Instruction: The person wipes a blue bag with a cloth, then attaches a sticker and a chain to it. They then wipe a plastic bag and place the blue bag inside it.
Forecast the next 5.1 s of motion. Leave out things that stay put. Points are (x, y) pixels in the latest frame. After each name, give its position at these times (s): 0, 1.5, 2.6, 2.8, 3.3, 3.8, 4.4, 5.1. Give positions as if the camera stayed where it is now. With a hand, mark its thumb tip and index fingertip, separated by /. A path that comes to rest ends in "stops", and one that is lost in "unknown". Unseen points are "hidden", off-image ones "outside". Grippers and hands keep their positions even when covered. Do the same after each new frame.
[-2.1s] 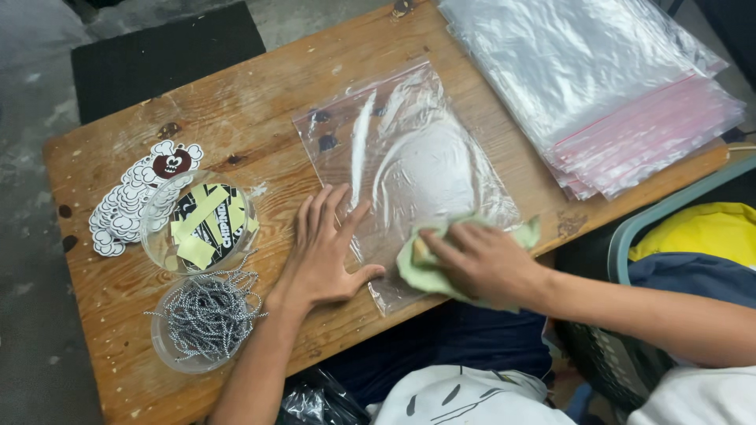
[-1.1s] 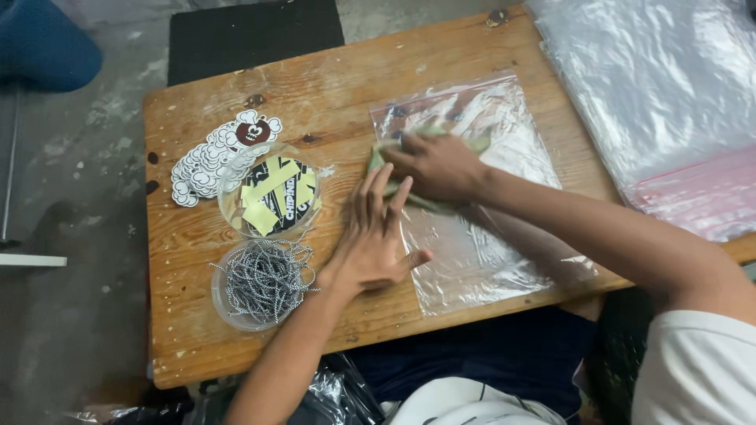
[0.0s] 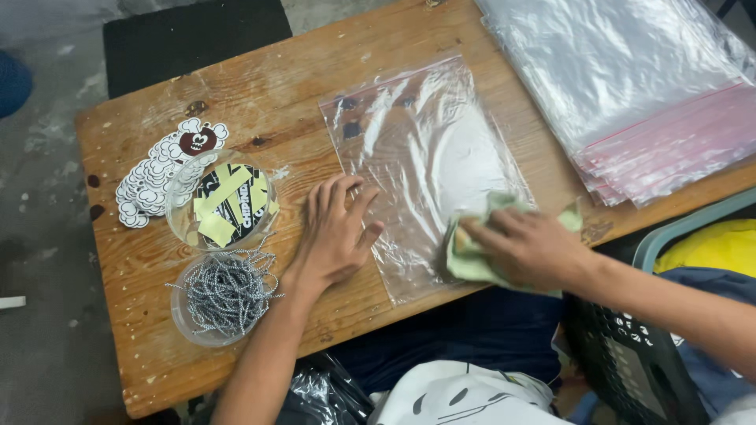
green cloth: (490, 244) (472, 88) (397, 197) (344, 91) (461, 171) (587, 137) (663, 73) (663, 73)
clear plastic zip bag: (431, 175) (431, 175) (431, 175) (431, 175) (431, 175) (431, 175) (426, 134) (409, 158)
left hand: (385, 226)/(377, 192) (383, 229)/(366, 187) (365, 236)/(353, 157) (369, 232)/(359, 170) (390, 238)/(400, 209) (407, 239)/(402, 235) (327, 104)/(348, 115) (433, 256)/(420, 256)
right hand: (484, 254)/(459, 226) (468, 101)/(467, 82) (358, 232)/(345, 215) (321, 101)/(323, 85) (462, 174)/(456, 150) (618, 147)/(632, 91) (535, 155)/(527, 163) (474, 153)/(489, 113)

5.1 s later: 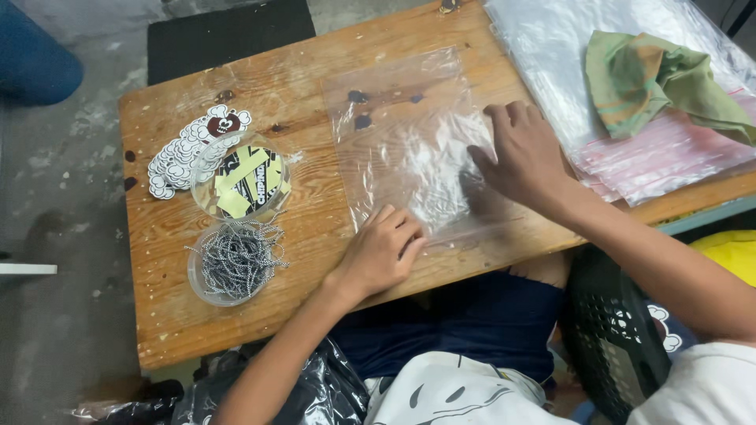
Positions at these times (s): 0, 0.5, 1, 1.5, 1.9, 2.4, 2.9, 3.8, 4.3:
clear plastic zip bag: (413, 151) (411, 147) (435, 158) (435, 158) (435, 158) (435, 158) (435, 158) (435, 158) (408, 160)
blue fabric bag with bear tag: (673, 331) (673, 331) (673, 331) outside outside outside (511, 228) (452, 182) (538, 212)
left hand: (429, 241)/(417, 241) (369, 272)/(383, 223) (450, 284)/(413, 237) (707, 306)/(700, 286) (734, 286)/(710, 262) outside (442, 156)/(441, 159) (455, 147)/(443, 177) (440, 251)/(436, 234)
right hand: (475, 150)/(490, 113) (499, 197)/(494, 184) (609, 263)/(609, 233) outside outside outside (564, 200)/(551, 196) (470, 225)/(468, 163) (554, 228)/(554, 212)

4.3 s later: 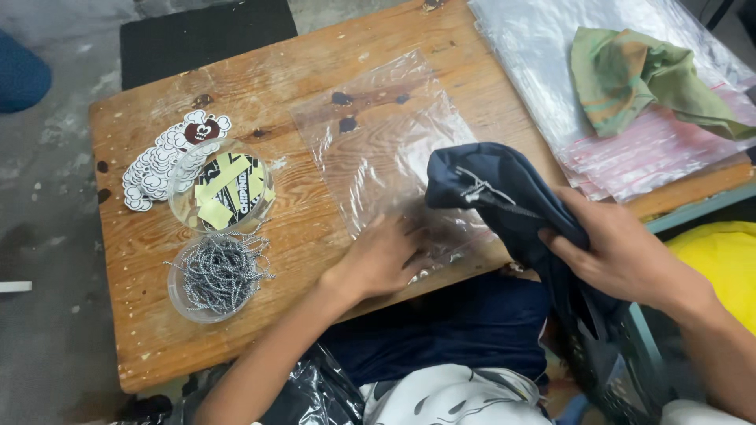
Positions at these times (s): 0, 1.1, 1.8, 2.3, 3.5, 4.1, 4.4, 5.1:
clear plastic zip bag: (396, 168) (397, 153) (403, 138) (414, 141) (416, 151) (401, 159) stops
blue fabric bag with bear tag: (532, 224) (518, 251) (444, 217) (447, 222) (415, 151) (402, 148) stops
left hand: (432, 261)/(427, 243) (433, 214)/(429, 218) (453, 265)/(421, 215) (444, 322)/(406, 240) (400, 269)/(397, 249) (172, 302)/(160, 291) (156, 301)/(146, 271) (125, 293)/(142, 256)
right hand: (547, 236)/(546, 220) (536, 277)/(527, 226) (480, 195)/(497, 174) (508, 273)/(508, 171) (540, 251)/(509, 216) (284, 295)/(261, 226) (280, 262)/(278, 248) (210, 292)/(209, 290)

